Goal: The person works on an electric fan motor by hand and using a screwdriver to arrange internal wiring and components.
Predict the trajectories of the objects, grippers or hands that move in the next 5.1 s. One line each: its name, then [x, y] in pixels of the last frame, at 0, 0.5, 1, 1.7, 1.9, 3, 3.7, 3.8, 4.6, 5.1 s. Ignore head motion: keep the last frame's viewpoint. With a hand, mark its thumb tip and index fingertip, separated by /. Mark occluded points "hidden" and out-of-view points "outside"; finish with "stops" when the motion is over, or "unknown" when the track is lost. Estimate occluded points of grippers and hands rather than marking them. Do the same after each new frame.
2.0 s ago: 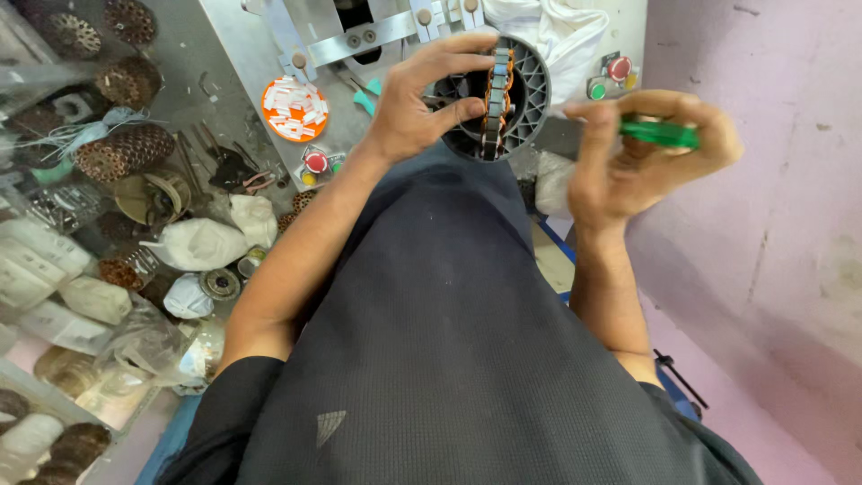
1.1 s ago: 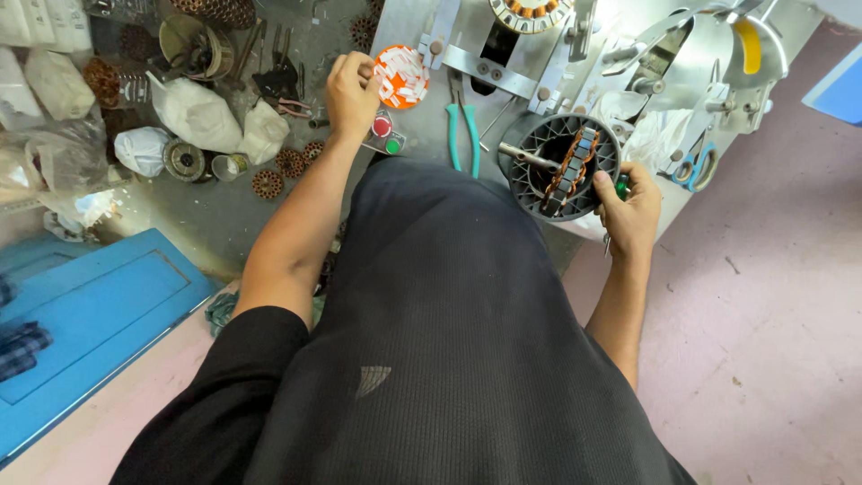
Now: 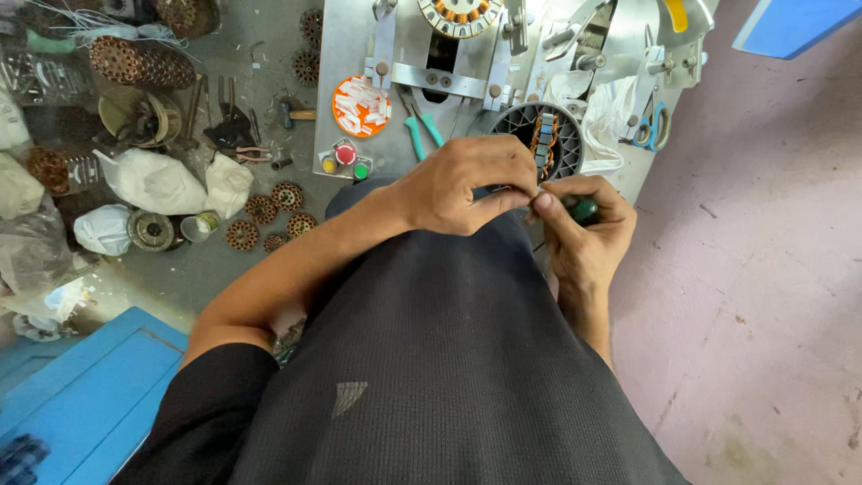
green-handled screwdriver: [579, 212] [581, 217] [586, 228] [589, 211] [587, 211] [609, 173] [605, 162] [604, 165] [623, 201] [583, 218]
copper-wound stator with shaft: [544, 145] [544, 145] [544, 145] [554, 162] [553, 163] [541, 163] [540, 165] [539, 164] [543, 159] [552, 167]
round black ribbed plastic holder: [536, 150] [536, 150] [536, 150] [536, 150] [536, 150] [533, 155] [528, 160] [528, 161] [541, 154] [546, 164]
small white insulation strip: [535, 197] [549, 193] [554, 195] [564, 174] [564, 172] [555, 170] [553, 167] hidden hidden hidden
left hand: [529, 203]/[535, 192] [540, 191]/[543, 181] [550, 197]/[552, 182] [532, 174]/[577, 134] [536, 168]/[573, 149] [534, 180]/[566, 146] [530, 188]/[565, 145] [529, 186]/[565, 143] [541, 203]/[567, 112] [543, 170]/[565, 147]
right hand: [539, 195]/[548, 184] [555, 190]/[562, 187] [556, 201]/[568, 196] [566, 180]/[577, 175] [566, 179]/[576, 176] [559, 174]/[566, 162] [551, 167]/[571, 159] [551, 165]/[574, 153] [594, 188]/[682, 199] [568, 195]/[599, 236]

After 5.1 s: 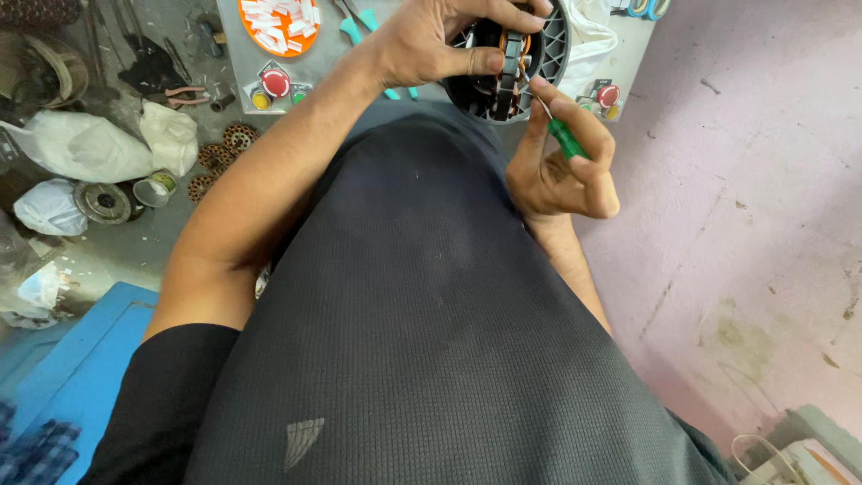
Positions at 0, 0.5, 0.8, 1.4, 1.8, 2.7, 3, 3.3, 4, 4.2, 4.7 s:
green-handled screwdriver: [558, 129] [625, 77] [616, 31] [769, 91] [642, 76] [534, 91] [499, 103] [518, 103] [512, 101] [534, 97] [535, 108]
small white insulation strip: hidden hidden hidden hidden hidden [232, 6] [318, 13] [456, 70] [479, 80] [489, 77] [489, 86]
left hand: [504, 69]/[529, 32] [505, 65]/[531, 33] [507, 74]/[532, 38] [397, 20]/outside [285, 32]/[272, 14] [251, 3]/outside [297, 3]/outside [444, 76]/[440, 42] [466, 93]/[472, 74] [479, 91]/[479, 65] [482, 88]/[480, 72]
right hand: [537, 101]/[579, 152] [581, 60]/[679, 71] [576, 31]/outside [734, 48]/[853, 61] [624, 54]/[668, 33] [507, 74]/[505, 40] [444, 98]/[450, 71] [461, 85]/[475, 77] [488, 85]/[496, 76] [495, 77]/[510, 55] [494, 85]/[508, 75]

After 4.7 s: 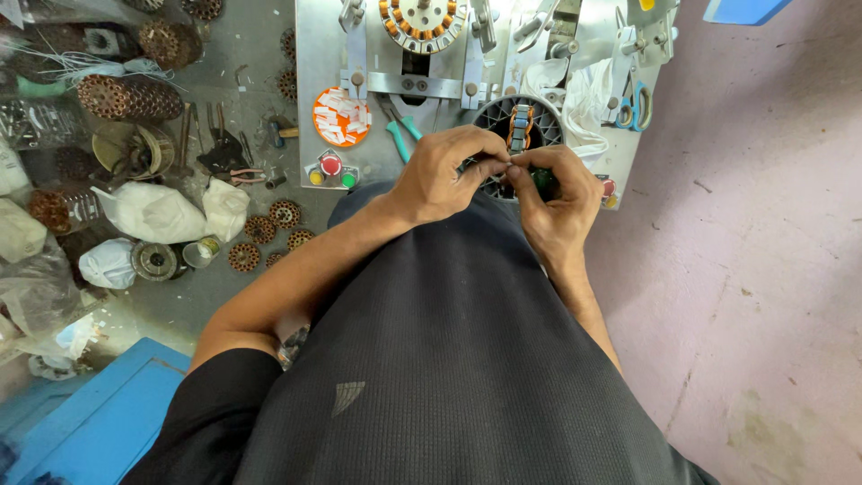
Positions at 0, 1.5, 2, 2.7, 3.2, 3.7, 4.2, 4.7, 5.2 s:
green-handled screwdriver: [544, 182] [558, 193] [560, 191] [552, 184] [564, 156] [562, 163] [566, 159] [590, 158] [584, 151]
copper-wound stator with shaft: [520, 136] [508, 143] [508, 141] [514, 140] [515, 143] [519, 149] stops
small white insulation strip: [509, 164] [524, 167] [527, 164] [526, 152] [529, 154] [533, 157] [536, 160] [539, 163] hidden
left hand: [504, 165]/[503, 153] [502, 140]/[508, 90] [497, 153]/[519, 110] [513, 161]/[529, 131] [517, 152]/[533, 130] [521, 152]/[535, 132] [522, 155]/[537, 135] [518, 173]/[541, 137] [515, 174]/[537, 134]
right hand: [513, 165]/[523, 157] [527, 171]/[535, 166] [530, 168]/[541, 165] [530, 159]/[535, 155] [535, 155]/[539, 148] [535, 157]/[537, 144] [538, 157]/[539, 147] [544, 163]/[550, 152] [534, 158]/[551, 150]

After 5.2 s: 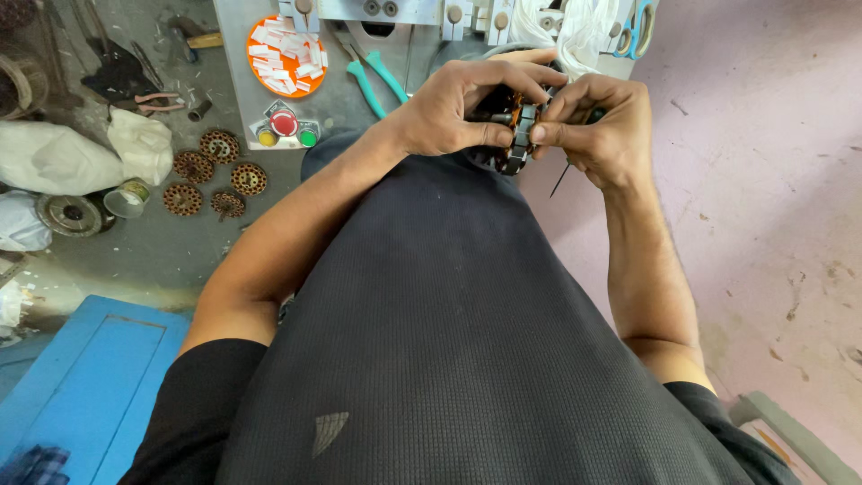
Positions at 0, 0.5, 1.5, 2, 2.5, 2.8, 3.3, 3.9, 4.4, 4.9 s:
green-handled screwdriver: [593, 120] [586, 135] [556, 178] [627, 141] [620, 118] [623, 112] [634, 120] [645, 128] [617, 115] [604, 109]
copper-wound stator with shaft: [523, 129] [537, 127] [621, 141] [613, 144] [610, 153] [600, 152] [618, 148] [555, 197] stops
round black ribbed plastic holder: [509, 108] [517, 105] [546, 111] [545, 116] [545, 119] [541, 119] [546, 114] [516, 134] stops
left hand: [510, 150]/[540, 102] [518, 176]/[566, 48] [511, 125]/[543, 86] [516, 127]/[542, 98] [516, 130]/[541, 103] [513, 129]/[538, 102] [519, 119]/[540, 92] [299, 78]/[289, 67] [291, 72]/[283, 67] [292, 72]/[277, 55]
right hand: [531, 126]/[552, 116] [594, 130]/[624, 93] [543, 154]/[582, 204] [595, 128]/[682, 138] [583, 108]/[670, 96] [586, 105]/[678, 89] [547, 124]/[590, 126] [616, 118]/[703, 112] [596, 103]/[686, 91] [572, 95]/[665, 74]

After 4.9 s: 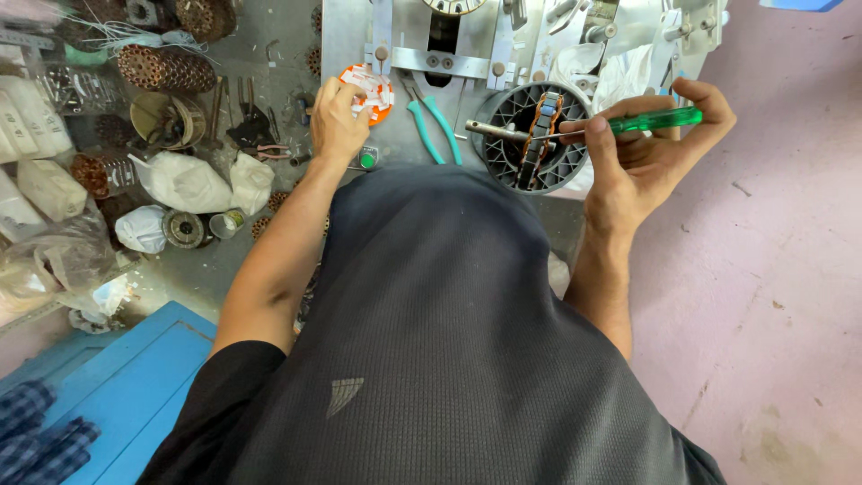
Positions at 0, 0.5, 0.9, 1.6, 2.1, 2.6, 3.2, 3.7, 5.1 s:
green-handled screwdriver: [622, 125] [628, 134] [555, 135] [470, 125] [473, 128] [506, 144] [571, 164] [571, 184] [598, 185]
small white insulation strip: hidden hidden [358, 93] [405, 105] [439, 120] [460, 133] [518, 143] [528, 143] [573, 147]
left hand: [369, 109]/[360, 95] [363, 96]/[358, 90] [357, 94]/[356, 88] [404, 104]/[405, 93] [431, 118]/[425, 114] [376, 95]/[374, 93] [377, 100]/[368, 92] [517, 145]/[519, 130] [553, 157]/[569, 123]
right hand: [593, 112]/[677, 95] [603, 112]/[663, 90] [530, 123]/[529, 96] [433, 114]/[439, 107] [447, 121]/[452, 116] [464, 136]/[470, 125] [521, 145]/[534, 136] [536, 147]/[545, 141] [573, 155]/[586, 149]

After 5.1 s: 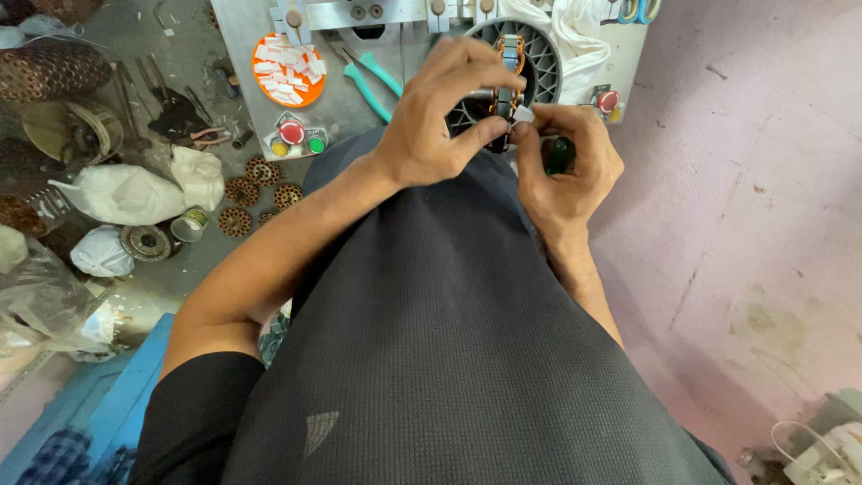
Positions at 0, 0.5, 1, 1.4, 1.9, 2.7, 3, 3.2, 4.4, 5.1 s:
green-handled screwdriver: [558, 155] [556, 156] [554, 139] [571, 109] [582, 100] [621, 100] [615, 116] [616, 128] [569, 118] [604, 85]
copper-wound stator with shaft: [508, 84] [515, 102] [513, 101] [513, 103] [509, 106] [504, 95] [507, 102] [512, 94] [508, 107] [510, 106]
left hand: [502, 130]/[513, 88] [509, 117]/[535, 85] [513, 107]/[538, 82] [513, 111]/[536, 85] [499, 129]/[531, 76] [509, 167]/[515, 5] [512, 164]/[530, 37] [512, 146]/[532, 36] [505, 118]/[530, 79] [507, 107]/[531, 77]
right hand: [525, 122]/[537, 116] [529, 117]/[542, 115] [531, 113]/[534, 105] [532, 105]/[538, 98] [524, 109]/[535, 95] [642, 95]/[682, 67] [599, 115]/[686, 91] [587, 122]/[702, 111] [545, 114]/[607, 121] [574, 79]/[658, 59]

